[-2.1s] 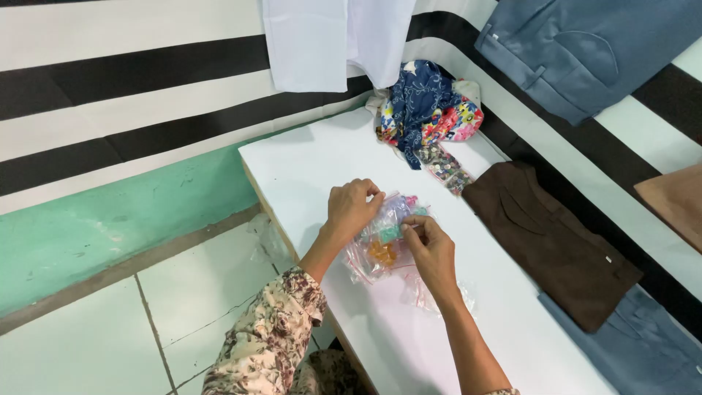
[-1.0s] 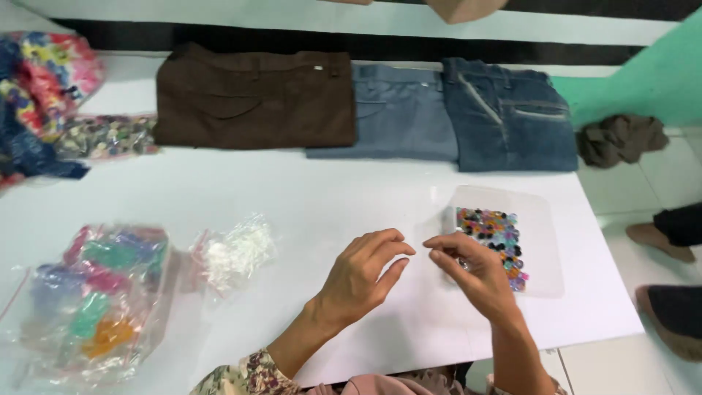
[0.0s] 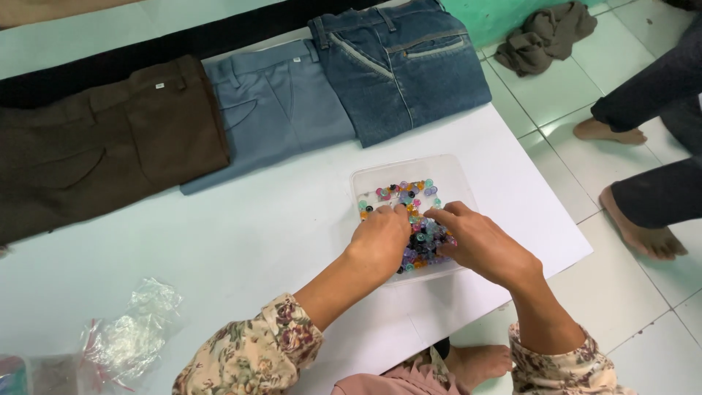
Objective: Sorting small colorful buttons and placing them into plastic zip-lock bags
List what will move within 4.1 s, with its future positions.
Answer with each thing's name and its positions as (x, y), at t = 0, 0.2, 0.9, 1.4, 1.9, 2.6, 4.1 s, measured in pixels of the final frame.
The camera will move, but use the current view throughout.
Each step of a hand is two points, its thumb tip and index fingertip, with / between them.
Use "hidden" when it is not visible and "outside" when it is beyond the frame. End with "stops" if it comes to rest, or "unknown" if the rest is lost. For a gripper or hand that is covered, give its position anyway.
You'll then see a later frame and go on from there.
left hand: (389, 232)/(392, 226) (389, 233)/(389, 225) (390, 232)/(394, 226) (401, 223)/(404, 222) (397, 226)/(400, 227) (402, 234)/(401, 236) (368, 243)/(366, 234)
right hand: (447, 252)/(429, 215) (439, 255)/(420, 216) (446, 226)/(415, 211) (436, 233)/(424, 229) (431, 233)/(425, 228) (434, 239)/(427, 229) (396, 233)/(391, 226)

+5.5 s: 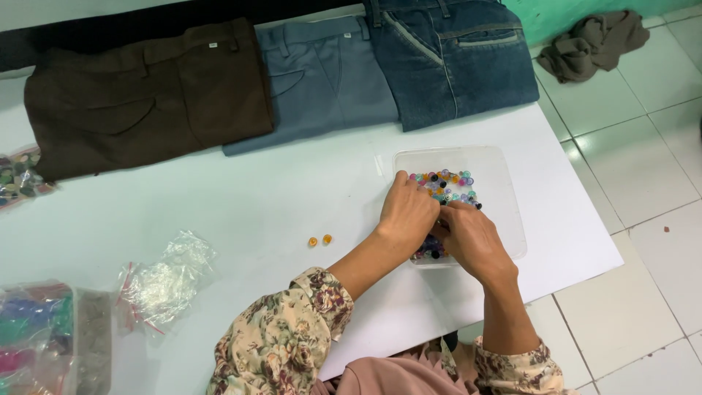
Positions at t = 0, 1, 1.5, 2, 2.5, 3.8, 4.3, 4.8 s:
left hand: (413, 212)/(417, 216) (310, 273)/(306, 266) (365, 247)/(361, 241) (415, 221)/(415, 225) (410, 213)/(413, 215) (352, 260)/(348, 254) (411, 228)/(412, 236) (410, 223)/(414, 228)
right hand: (441, 236)/(437, 229) (334, 261)/(329, 256) (408, 248)/(403, 242) (429, 247)/(433, 236) (433, 233)/(436, 234) (404, 265)/(398, 259) (453, 250)/(438, 234) (447, 242)/(438, 234)

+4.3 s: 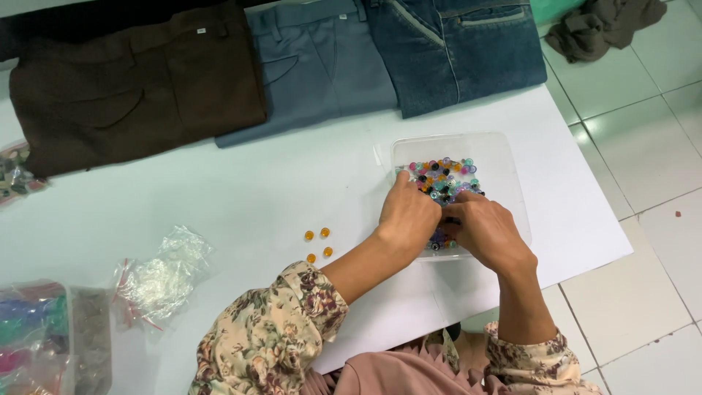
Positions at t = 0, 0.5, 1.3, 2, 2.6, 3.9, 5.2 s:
orange button: hidden hidden (324, 290) hidden hidden (318, 309) (318, 309)
orange button: hidden hidden (375, 282) (335, 298) stops
orange button: hidden hidden hidden hidden hidden (313, 212) (301, 231)
orange button: hidden hidden hidden hidden hidden (325, 223) (310, 234)
left hand: (413, 216)/(414, 224) (412, 210)/(416, 216) (323, 295)/(316, 289) (334, 281)/(328, 276) (419, 180)/(422, 180) (309, 218)/(303, 217) (171, 333)/(161, 333)
right hand: (457, 237)/(441, 221) (450, 230)/(441, 222) (373, 294)/(369, 280) (368, 296)/(359, 283) (448, 186)/(446, 188) (330, 228)/(323, 220) (176, 291)/(179, 281)

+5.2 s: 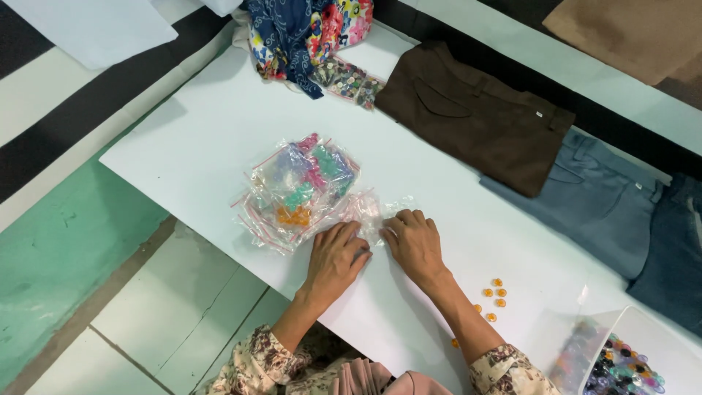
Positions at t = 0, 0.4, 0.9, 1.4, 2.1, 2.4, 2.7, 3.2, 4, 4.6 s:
small clear zip-lock bag: (373, 228) (394, 231) (513, 252) (504, 264) (494, 279) (491, 279) (489, 270) (488, 267) (486, 273) (488, 274)
orange button: (501, 292) (501, 292) (501, 292) (501, 292) (501, 292) (501, 292) (501, 292) (497, 287) (489, 280) hidden
left hand: (370, 254)/(364, 247) (389, 247)/(381, 233) (506, 249)/(505, 243) (495, 264)/(490, 264) (494, 299)/(516, 264) (494, 299)/(513, 273) (498, 290)/(507, 260) (495, 286)/(506, 256) (491, 291)/(506, 262) (496, 295)/(509, 264)
right hand: (385, 232)/(389, 228) (414, 246)/(410, 242) (521, 276)/(517, 263) (503, 284)/(514, 270) (497, 294)/(498, 297) (499, 293)/(497, 295) (535, 287)/(537, 277) (497, 290)/(503, 286) (515, 285)/(523, 273) (530, 283)/(534, 273)

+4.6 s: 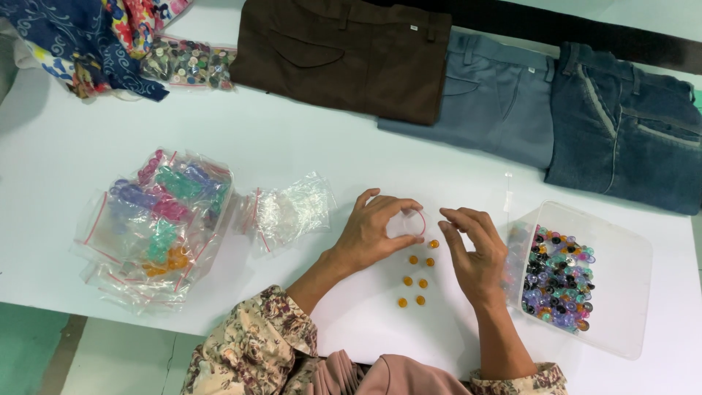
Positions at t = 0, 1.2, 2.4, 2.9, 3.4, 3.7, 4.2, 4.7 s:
small clear zip-lock bag: (405, 225) (404, 224) (387, 201) (398, 213) (406, 226) (407, 227) (408, 228) (389, 201)
orange button: (433, 244) (432, 225) hidden hidden hidden hidden hidden hidden
orange button: (414, 259) (414, 259) (414, 259) (418, 247) (435, 231) (422, 227) hidden hidden
left hand: (419, 242)/(421, 207) (416, 240)/(418, 206) (402, 218)/(398, 184) (410, 231)/(410, 196) (420, 243)/(421, 208) (420, 244)/(421, 209) (422, 247)/(422, 212) (402, 219)/(399, 184)
right hand: (443, 221)/(443, 210) (431, 231)/(432, 216) (422, 267)/(417, 249) (417, 252)/(413, 242) (432, 237)/(431, 225) (431, 235)/(430, 224) (435, 236)/(433, 226) (416, 291)/(409, 274)

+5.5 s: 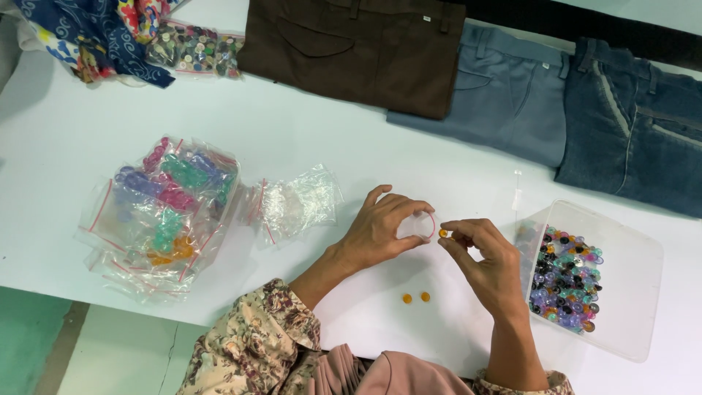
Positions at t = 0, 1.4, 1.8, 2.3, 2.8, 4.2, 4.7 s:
left hand: (428, 241)/(431, 208) (428, 244)/(432, 211) (431, 244)/(433, 213) (428, 235)/(426, 205) (433, 235)/(433, 205) (428, 236)/(428, 202) (422, 212)/(429, 187)
right hand: (441, 242)/(444, 230) (449, 252)/(446, 248) (451, 234)/(450, 227) (443, 261)/(443, 246) (399, 318)/(392, 308) (444, 221)/(442, 206) (455, 209)/(453, 194)

